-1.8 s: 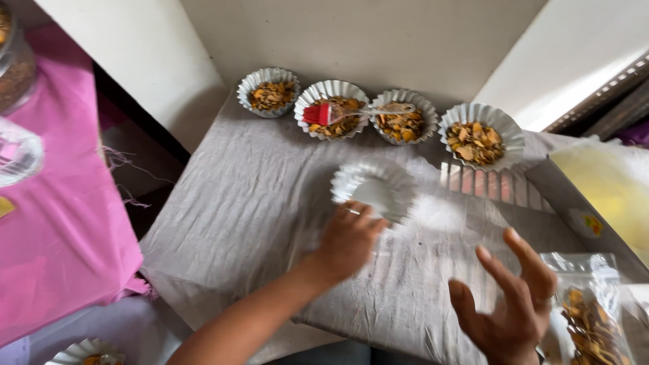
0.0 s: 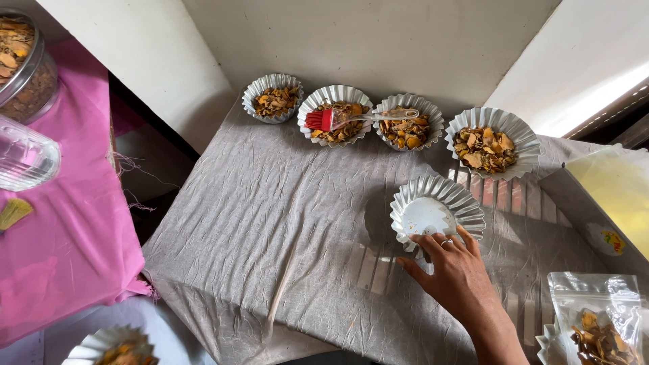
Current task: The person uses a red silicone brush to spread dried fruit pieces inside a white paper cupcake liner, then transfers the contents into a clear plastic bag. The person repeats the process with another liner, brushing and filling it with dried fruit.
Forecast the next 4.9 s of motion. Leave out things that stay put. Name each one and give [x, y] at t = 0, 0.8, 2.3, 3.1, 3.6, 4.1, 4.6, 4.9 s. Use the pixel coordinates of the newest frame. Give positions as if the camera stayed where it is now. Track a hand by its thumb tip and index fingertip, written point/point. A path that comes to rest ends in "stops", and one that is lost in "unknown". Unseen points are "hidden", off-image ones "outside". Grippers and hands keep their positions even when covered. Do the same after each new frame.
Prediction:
wide fluted metal tin, nearly empty: [437, 214] [443, 216] [463, 203] [463, 203] [463, 203] [463, 203] [461, 201] [495, 208]
fluted metal tin of dried slices: [112, 352] [356, 187] [365, 181] [365, 181] [365, 181] [365, 181] [365, 181] [368, 172]
red silicone brush with clear handle: [353, 118] [353, 118] [287, 128] [292, 129] [312, 135] [362, 170] [322, 135] [346, 145]
left hand: [179, 337]/[182, 323] [376, 222]/[376, 225] [321, 132]/[295, 127] [330, 137]/[311, 125] [356, 147]/[336, 134] [395, 173]/[389, 172] [355, 148]/[341, 139] [373, 162]/[366, 152]
right hand: [401, 265]/[411, 239] [416, 257]/[413, 239] [373, 191]/[373, 181] [349, 198]/[355, 188] [400, 183]/[404, 176] [406, 191]/[410, 178] [414, 230]/[431, 220] [438, 230]/[462, 212]

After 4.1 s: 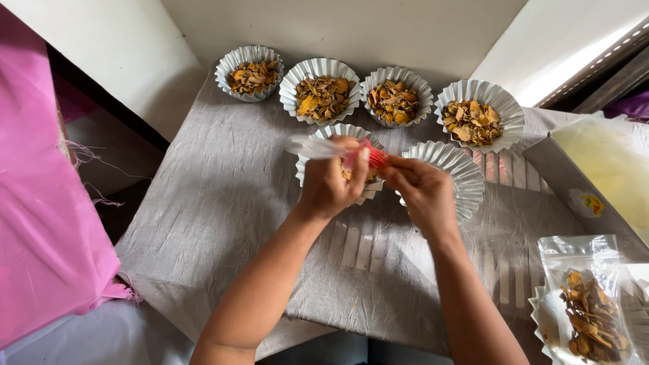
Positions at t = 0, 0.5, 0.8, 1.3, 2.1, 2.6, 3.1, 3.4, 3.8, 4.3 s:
wide fluted metal tin, nearly empty: [446, 180] [438, 178] [471, 183] [477, 190] stops
fluted metal tin of dried slices: [340, 163] [340, 163] [343, 153] [356, 157] [383, 167] stops
red silicone brush with clear handle: [337, 151] [292, 113] [319, 124] [298, 116] [330, 126] [325, 158] [322, 138] [326, 135] [323, 133] [307, 142]
round orange-brown dried slice: hidden hidden hidden hidden hidden hidden hidden hidden [377, 180] [383, 164]
left hand: [372, 153]/[365, 151] [329, 127]/[313, 117] [348, 141]/[340, 131] [329, 127]/[318, 118] [360, 143]/[348, 132] [371, 154]/[360, 146] [359, 144]/[344, 128] [361, 145]/[349, 130] [358, 144]/[346, 129] [353, 145]/[340, 134]
right hand: [383, 171]/[387, 157] [393, 211]/[409, 199] [418, 209]/[440, 189] [368, 198]/[372, 185] [395, 173]/[392, 168] [400, 163]/[399, 153] [414, 172]/[415, 162] [376, 180]/[372, 175] [373, 176]/[376, 172] [391, 166]/[386, 156]

